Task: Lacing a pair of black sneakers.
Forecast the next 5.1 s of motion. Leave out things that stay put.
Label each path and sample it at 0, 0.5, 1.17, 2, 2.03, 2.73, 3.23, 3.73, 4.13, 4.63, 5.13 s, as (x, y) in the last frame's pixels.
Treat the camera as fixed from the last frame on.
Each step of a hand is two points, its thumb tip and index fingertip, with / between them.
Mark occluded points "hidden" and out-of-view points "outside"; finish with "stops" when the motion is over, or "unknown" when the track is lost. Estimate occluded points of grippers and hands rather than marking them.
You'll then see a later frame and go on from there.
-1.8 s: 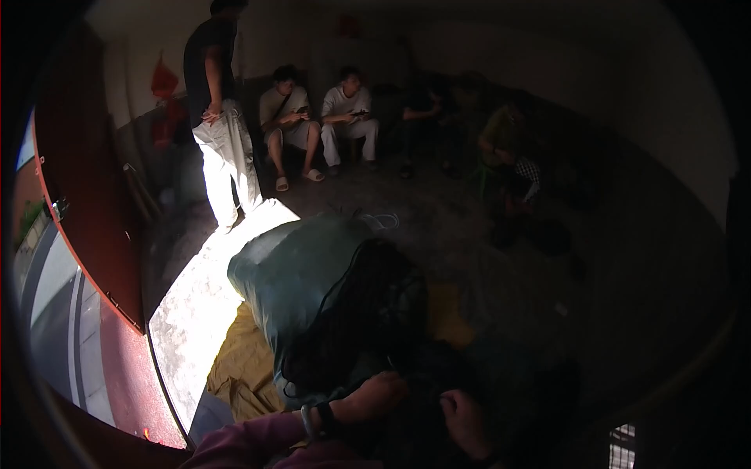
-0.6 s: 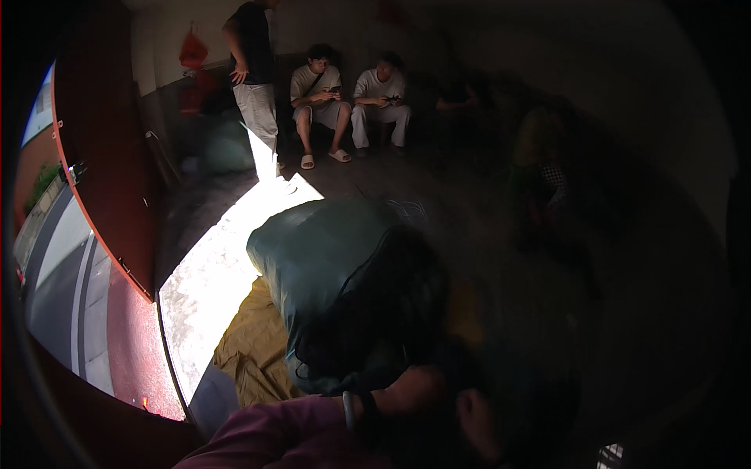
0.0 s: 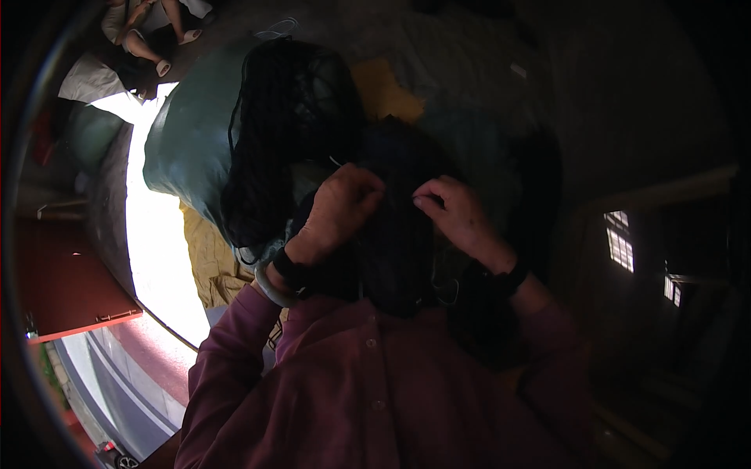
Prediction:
black shoelace: hidden (394, 199) (393, 208) (303, 209) (303, 209) (361, 205) (367, 213) stops
left hand: (375, 196)/(378, 189) (381, 203)/(381, 190) (384, 210)/(386, 200) (196, 227)/(195, 229) (204, 229)/(203, 230) (335, 206)/(331, 194) (338, 211)/(337, 203) stops
right hand: (418, 202)/(419, 196) (412, 202)/(414, 200) (400, 207)/(411, 206) (395, 200)/(407, 206) (396, 199)/(408, 206) (402, 197)/(413, 206) (409, 200)/(408, 201) (410, 195)/(404, 188) (407, 184)/(401, 183) (407, 205)/(412, 195) (409, 202)/(409, 192)

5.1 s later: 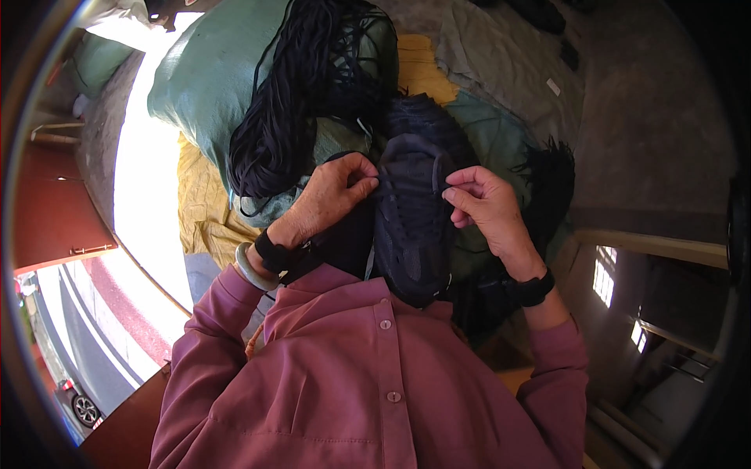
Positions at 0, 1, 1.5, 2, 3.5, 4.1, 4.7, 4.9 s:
black shoelace: (402, 193) (391, 190) (382, 194) (405, 199) (400, 194) (411, 198) stops
right hand: (448, 192)/(448, 182) (445, 182)/(443, 180) (447, 185)/(443, 183) (447, 181)/(435, 167) (440, 194)/(440, 191) (444, 214)/(448, 206) (451, 217)/(455, 214) (457, 220)/(464, 221)

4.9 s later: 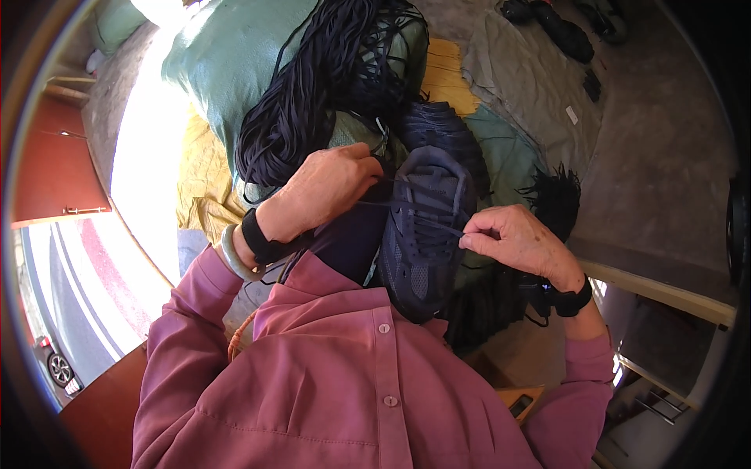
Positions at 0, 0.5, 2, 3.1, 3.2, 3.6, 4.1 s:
black shoelace: (420, 211) (415, 208) (386, 200) (411, 207) (411, 207) (410, 206) (400, 208)
left hand: (368, 184)/(374, 176) (331, 178)/(331, 173) (335, 183)/(353, 170) (395, 203)/(394, 197) (395, 204)/(395, 198) (394, 202)/(394, 200) (393, 208)/(388, 207)
right hand: (468, 243)/(474, 244) (476, 230)/(484, 242) (407, 190)/(408, 193) (425, 196)/(427, 192) (425, 198)/(427, 193) (422, 198)/(425, 195) (410, 206)/(410, 202)

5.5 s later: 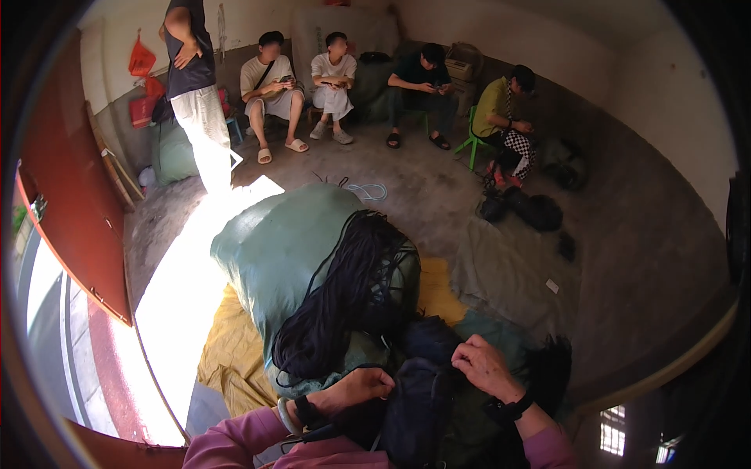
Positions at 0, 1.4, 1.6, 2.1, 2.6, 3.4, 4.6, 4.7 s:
black shoelace: (417, 378) (403, 381) (400, 381) (397, 391) (371, 392) (355, 388) (402, 397) (401, 397)
left hand: (390, 389)/(393, 387) (385, 380)/(387, 373) (382, 375)/(383, 369) (375, 394)/(374, 394) (322, 382)/(320, 381) (343, 388)/(345, 380) (391, 395)/(392, 390) (390, 396)/(390, 391)
right hand: (453, 365)/(455, 362) (440, 371)/(433, 366) (439, 370)/(434, 366) (440, 372)/(438, 370) (398, 376)/(396, 372) (371, 389)/(365, 385) (417, 391)/(418, 389) (418, 392)/(419, 390)

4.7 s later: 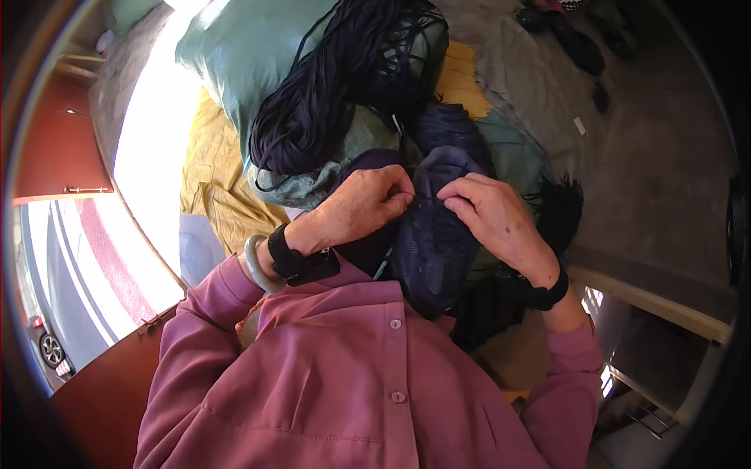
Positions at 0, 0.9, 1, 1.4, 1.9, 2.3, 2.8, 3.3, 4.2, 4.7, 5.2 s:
black shoelace: (424, 205) (426, 208) (427, 209) (428, 208) (430, 208) (424, 206) (442, 200) (473, 194) stops
left hand: (406, 202)/(406, 194) (413, 204)/(411, 202) (412, 203)/(410, 201) (421, 203)/(411, 198) (422, 200)/(413, 194) (414, 202)/(409, 200) (412, 202)/(403, 199) (400, 195)/(388, 192) (378, 168)/(367, 188) (373, 171)/(372, 185) (399, 201)/(402, 186)
right hand: (450, 202)/(450, 199) (442, 203)/(443, 198) (441, 203)/(444, 198) (442, 201)/(443, 200) (440, 201)/(442, 197) (436, 201)/(437, 197) (482, 196)/(486, 194) (596, 193)/(586, 189) (587, 178)/(585, 170) stops

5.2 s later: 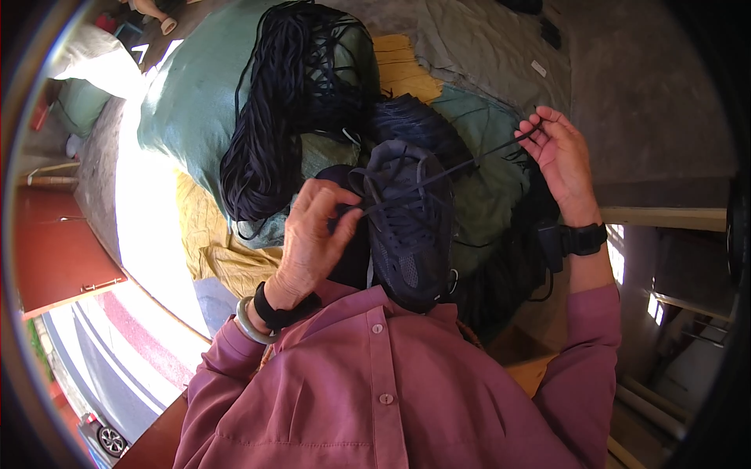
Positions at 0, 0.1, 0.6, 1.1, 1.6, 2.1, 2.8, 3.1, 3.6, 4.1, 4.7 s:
black shoelace: (426, 182) (426, 181) (433, 180) (435, 179) (418, 190) (380, 195) (403, 195) (387, 202) (399, 196) (423, 191) (423, 191)
left hand: (355, 214)/(351, 200) (375, 221)/(372, 202) (396, 216)/(391, 199) (384, 199)/(378, 189) (385, 179)/(390, 171) (343, 162)/(347, 155) (383, 196)/(376, 185) (354, 197)/(348, 189) (377, 178)/(372, 174) (406, 186)/(409, 176) (414, 189)/(416, 180)
right hand: (546, 121)/(535, 110) (545, 120)/(534, 108) (540, 118)/(528, 105) (531, 118)/(523, 111) (446, 177)/(439, 164) (448, 180)/(441, 176) (426, 169)/(423, 166) (427, 169)/(425, 168) (442, 182)/(442, 181) (440, 184)/(445, 179) (432, 185)/(434, 175)

